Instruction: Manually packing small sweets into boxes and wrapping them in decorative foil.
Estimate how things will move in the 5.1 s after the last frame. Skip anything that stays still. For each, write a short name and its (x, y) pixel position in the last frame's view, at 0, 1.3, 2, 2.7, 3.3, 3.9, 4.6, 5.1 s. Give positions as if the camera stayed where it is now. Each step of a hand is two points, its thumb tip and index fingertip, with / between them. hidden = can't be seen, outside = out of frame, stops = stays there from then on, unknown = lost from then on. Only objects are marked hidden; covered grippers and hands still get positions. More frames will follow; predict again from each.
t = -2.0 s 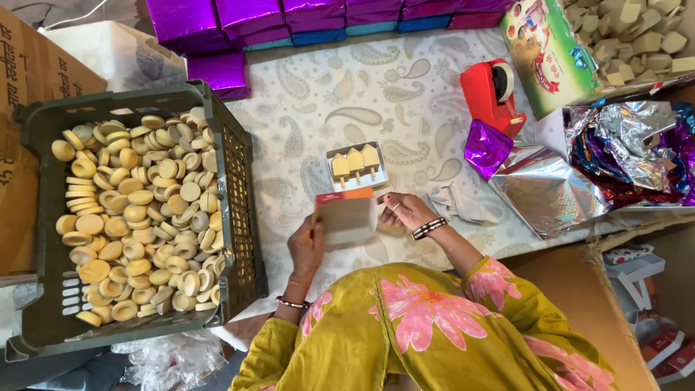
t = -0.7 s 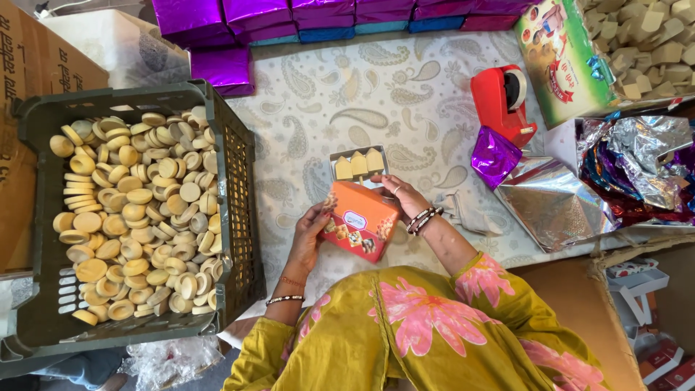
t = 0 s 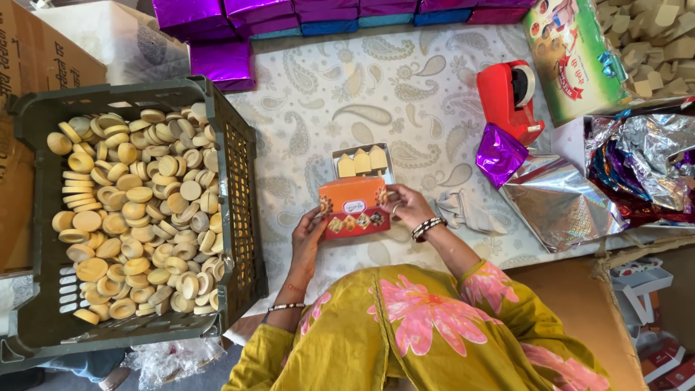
orange printed box lid: (354, 209) (364, 162) (361, 162) (367, 164) stops
white box base with sweets: (363, 164) (367, 182) (365, 183) hidden hidden hidden hidden hidden
purple and silver foil sheet: (556, 200) (556, 200) (556, 200) (556, 200) (556, 200) (556, 200) (550, 204) (542, 197)
stack of silver and purple foil sheets: (541, 189) (541, 189) (541, 189) (541, 189) (541, 189) (541, 189) (530, 185) (524, 179)
left hand: (325, 221)/(323, 208) (339, 173)/(335, 166) (343, 172)/(327, 145) (317, 203)/(314, 194) (324, 204)/(323, 201) (325, 207)/(324, 207) (322, 202)/(319, 201) (364, 195)/(365, 192)
right hand: (383, 206)/(383, 191) (391, 163)/(393, 152) (386, 159)/(389, 139) (419, 198)/(425, 181) (415, 209)/(422, 189) (419, 216)/(422, 197) (603, 228)/(636, 217) (597, 225)/(617, 213)

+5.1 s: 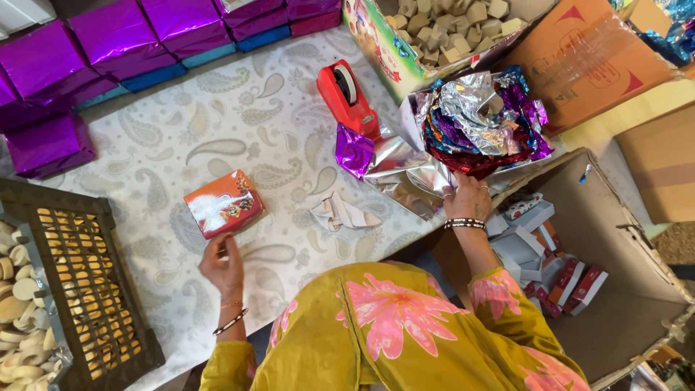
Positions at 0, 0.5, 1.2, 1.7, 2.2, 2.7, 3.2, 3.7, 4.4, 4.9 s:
purple and silver foil sheet: (410, 176) (383, 167) (384, 183) (396, 187) (381, 194) (392, 187) (368, 193) (358, 196) (363, 178) (372, 190)
stack of silver and purple foil sheets: (391, 165) (370, 159) (369, 169) (374, 172) (368, 174) (374, 170) (374, 174) (371, 174) (366, 167) (365, 171)
left hand: (226, 237)/(227, 233) (303, 232)/(304, 226) (355, 218)/(354, 208) (368, 209)/(363, 213) (352, 200)/(352, 207) (331, 186)/(331, 196) (360, 186)/(354, 180) (331, 192)/(327, 177) (344, 206)/(341, 181) (337, 212)/(352, 196)
right hand: (446, 187)/(456, 172) (412, 193)/(415, 188) (362, 223)/(365, 218) (376, 225)/(377, 223) (401, 210)/(400, 207) (458, 176)/(464, 166) (361, 225)/(362, 203) (376, 224)/(374, 201) (366, 197)/(364, 192) (364, 204)/(367, 182)

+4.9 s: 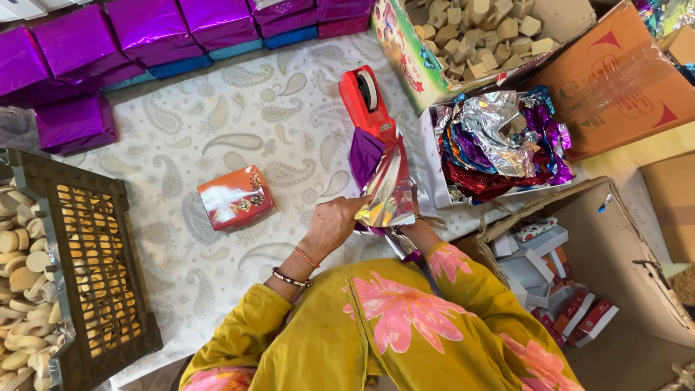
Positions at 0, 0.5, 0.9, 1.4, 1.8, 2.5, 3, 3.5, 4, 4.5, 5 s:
orange printed box lid: (236, 197) (236, 197) (236, 197) (236, 197) (236, 197) (236, 197) (236, 197) (236, 197) (226, 207) (218, 209) (254, 183)
purple and silver foil sheet: (386, 193) (398, 198) (398, 193) (395, 193) (375, 221) (240, 235) (203, 249) (160, 278) (121, 336) (145, 330) (152, 322)
stack of silver and purple foil sheets: (380, 174) (386, 180) (388, 180) (396, 187) (388, 179) (396, 203) (387, 194) stops
left hand: (351, 212)/(368, 198) (385, 228)/(390, 223) (380, 217)/(384, 212) (372, 213)/(383, 203) (334, 229)/(352, 219) (149, 271)/(146, 262) (113, 283)/(107, 277) (74, 319)/(67, 303) (111, 306)/(107, 293) (144, 298)/(146, 283) (148, 290)/(152, 278)
right hand: (376, 206)/(381, 185) (378, 211)/(385, 189) (398, 238)/(407, 215) (381, 216)/(393, 196) (379, 210)/(392, 192) (392, 193)/(390, 171) (325, 224)/(320, 204) (328, 229)/(328, 209) (242, 239)/(217, 201) (229, 239)/(199, 201) (257, 210)/(241, 170)

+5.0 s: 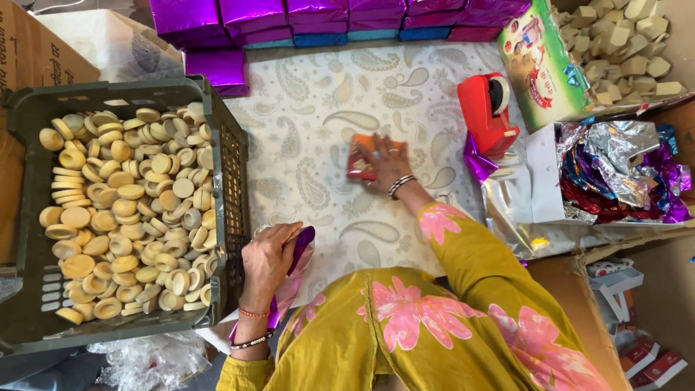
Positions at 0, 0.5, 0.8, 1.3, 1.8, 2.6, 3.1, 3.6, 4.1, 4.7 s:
orange printed box lid: (376, 159) (424, 151) (433, 154) stops
purple and silver foil sheet: (293, 266) (307, 250) (292, 226) (336, 225) (339, 233) (346, 226) (341, 229) (348, 227) (350, 192) (356, 198)
left hand: (293, 235)/(299, 224) (314, 217)/(318, 209) (334, 191)/(335, 189) (346, 193)/(346, 179) (340, 227)/(336, 198) (350, 212)/(345, 213) (339, 186)/(337, 197) (349, 192)/(352, 192) (322, 203)/(314, 202) (325, 186)/(292, 170)
right hand: (364, 186)/(360, 144) (409, 175)/(420, 132) (368, 186)/(375, 154) (367, 195)/(362, 194) (373, 184)/(370, 186) (377, 183)/(378, 182) (350, 199)/(355, 193) (361, 206)/(360, 190) (390, 199)/(389, 194) (396, 200)/(393, 190)

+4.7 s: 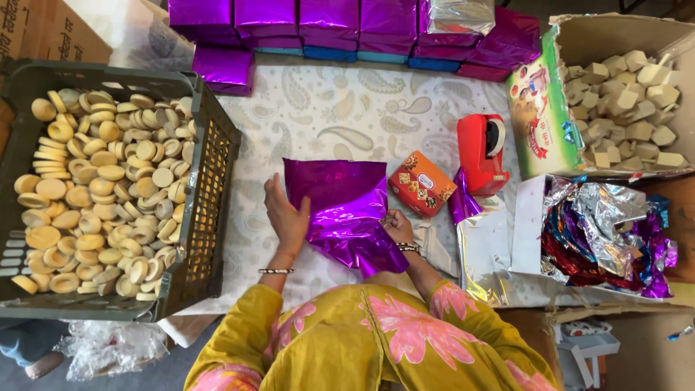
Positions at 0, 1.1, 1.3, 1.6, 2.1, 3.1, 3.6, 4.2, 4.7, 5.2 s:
orange printed box lid: (421, 184) (421, 184) (421, 184) (421, 184) (421, 184) (420, 186) (418, 189) (372, 198) (341, 186) (331, 220)
white box base with sweets: hidden hidden hidden hidden hidden hidden hidden hidden (339, 173) (335, 195)
purple and silver foil sheet: (341, 212) (342, 205) (341, 204) (341, 212) (343, 231) (349, 228) (347, 228) (342, 221) (337, 215) (334, 228)
left hand: (308, 196)/(278, 174) (330, 201)/(328, 185) (309, 215)/(294, 195) (318, 236)/(289, 209) (340, 212)/(341, 190) (358, 203)/(344, 178) (349, 213)/(344, 181) (338, 173)/(330, 161) (300, 153)/(313, 163) (313, 162)/(306, 163)
right hand: (383, 222)/(384, 211) (346, 229)/(341, 199) (347, 233)/(341, 201) (346, 232)/(341, 201) (348, 229)/(346, 204) (423, 187)/(441, 176) (422, 184)/(424, 184) (380, 199)/(385, 179) (358, 194)/(350, 169) (344, 211)/(333, 202)

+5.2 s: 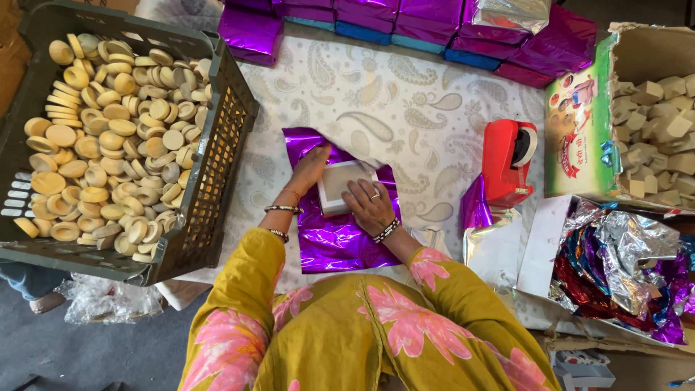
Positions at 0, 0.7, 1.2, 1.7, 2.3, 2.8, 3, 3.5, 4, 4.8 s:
white box base with sweets: (346, 185) (340, 204) (340, 202) (341, 205) (337, 201) (340, 200) (336, 200) (337, 201) (336, 206) (331, 208)
left hand: (329, 147)/(322, 147) (342, 273)/(341, 249) (342, 275)/(347, 257) (343, 244)/(342, 239) (350, 268)/(353, 249) (333, 209)/(329, 197) (344, 254)/(346, 245) (345, 262)/(353, 240) (345, 265)/(349, 250) (350, 256)/(349, 253)
right hand: (354, 203)/(344, 192) (346, 217)/(340, 200) (346, 217)/(342, 200) (354, 203)/(349, 192) (338, 214)/(342, 179) (339, 216)/(337, 174) (336, 214)/(340, 178) (335, 214)/(343, 179) (332, 220)/(342, 183) (331, 218)/(338, 194)

